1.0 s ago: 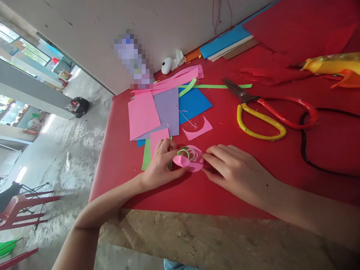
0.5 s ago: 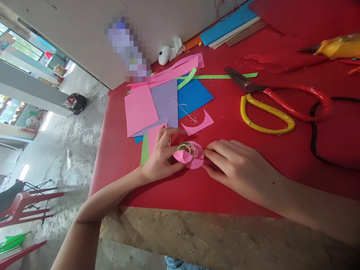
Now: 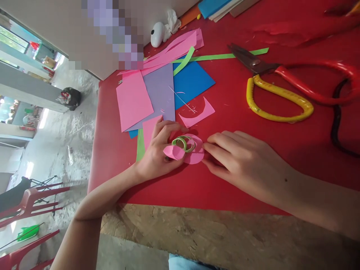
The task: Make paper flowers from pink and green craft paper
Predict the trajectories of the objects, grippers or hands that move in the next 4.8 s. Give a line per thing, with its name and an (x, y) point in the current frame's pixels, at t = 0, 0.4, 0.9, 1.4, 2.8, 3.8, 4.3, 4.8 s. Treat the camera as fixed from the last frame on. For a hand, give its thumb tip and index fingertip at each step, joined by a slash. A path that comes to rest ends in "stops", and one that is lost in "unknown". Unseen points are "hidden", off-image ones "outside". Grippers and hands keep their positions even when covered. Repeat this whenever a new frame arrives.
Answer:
pink paper flower with green spiral stem: (179, 147) (181, 150) (190, 148) (199, 145) (126, 98) (102, 81) (104, 84) (103, 86)
round pink paper base: (191, 149) (192, 150) (188, 150) (190, 149) (140, 124) (113, 90) stops
left hand: (184, 149)/(188, 134) (185, 149)/(186, 145) (169, 151)/(165, 147) (164, 149)/(170, 148) (127, 124)/(129, 130) (110, 94)/(108, 93) (113, 97)/(111, 94) (113, 97)/(112, 95)
right hand: (208, 151)/(205, 149) (209, 151)/(205, 149) (203, 157)/(202, 143) (192, 159)/(196, 139) (196, 144)/(195, 130) unknown

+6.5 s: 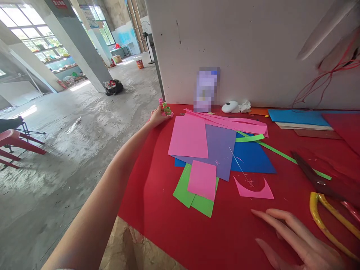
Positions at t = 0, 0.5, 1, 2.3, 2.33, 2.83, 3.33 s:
left hand: (170, 112)/(167, 109) (167, 109)/(167, 106) (166, 105)/(166, 104) (168, 98)/(165, 98) (168, 98)/(165, 98) (167, 105)/(166, 103) (166, 109)/(165, 107)

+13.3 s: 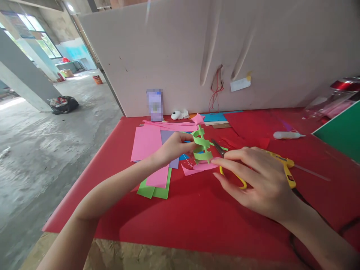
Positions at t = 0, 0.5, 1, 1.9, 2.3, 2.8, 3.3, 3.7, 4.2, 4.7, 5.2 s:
pink paper flower with green spiral stem: (201, 140) (205, 154) (182, 151) (192, 172) (192, 172) (189, 173) (189, 164) (194, 161) (188, 177) (187, 183) (187, 181)
round pink paper base: (205, 166) (225, 184) (234, 205) (195, 200) (191, 204) (187, 194) stops
left hand: (199, 145)/(195, 153) (175, 129)/(183, 124) (204, 170)/(208, 181) (170, 190)/(177, 193) (177, 210)/(184, 211) (177, 208)/(183, 204) (170, 185)/(172, 188) (173, 190)/(180, 190) (173, 173)/(179, 175) (172, 176)/(180, 177) (176, 181)/(180, 179)
right hand: (220, 167)/(215, 163) (244, 172)/(231, 176) (248, 195)/(227, 188) (204, 207)/(198, 207) (201, 176)/(201, 176) (193, 173)/(194, 175) (191, 165)/(193, 165) (196, 162)/(195, 162) (190, 179)/(190, 178) (190, 186)/(188, 184) (190, 184)/(189, 183)

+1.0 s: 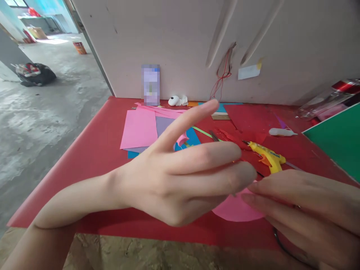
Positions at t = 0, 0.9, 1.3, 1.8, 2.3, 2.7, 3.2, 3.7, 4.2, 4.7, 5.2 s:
pink paper flower with green spiral stem: (183, 142) (190, 164) (190, 164) (185, 164) (189, 157) (194, 154) (186, 170) (184, 176) stops
round pink paper base: (239, 205) (189, 192) (185, 196) (181, 185) stops
left hand: (220, 171)/(222, 184) (165, 183)/(172, 186) (171, 203)/(178, 203) (170, 201)/(177, 196) (165, 177)/(166, 179) (167, 181)/(175, 181) (169, 165)/(175, 167) (167, 167)/(176, 169) (172, 173)/(176, 171) (179, 181)/(179, 184) (184, 182)/(183, 184)
right hand: (265, 201)/(241, 191) (200, 201)/(193, 200) (199, 170)/(199, 169) (189, 164)/(190, 167) (191, 158)/(193, 158) (197, 154)/(195, 155) (188, 172)/(188, 171) (187, 178)/(185, 177) (187, 176)/(186, 175) (187, 176)/(185, 174) (190, 179)/(188, 178)

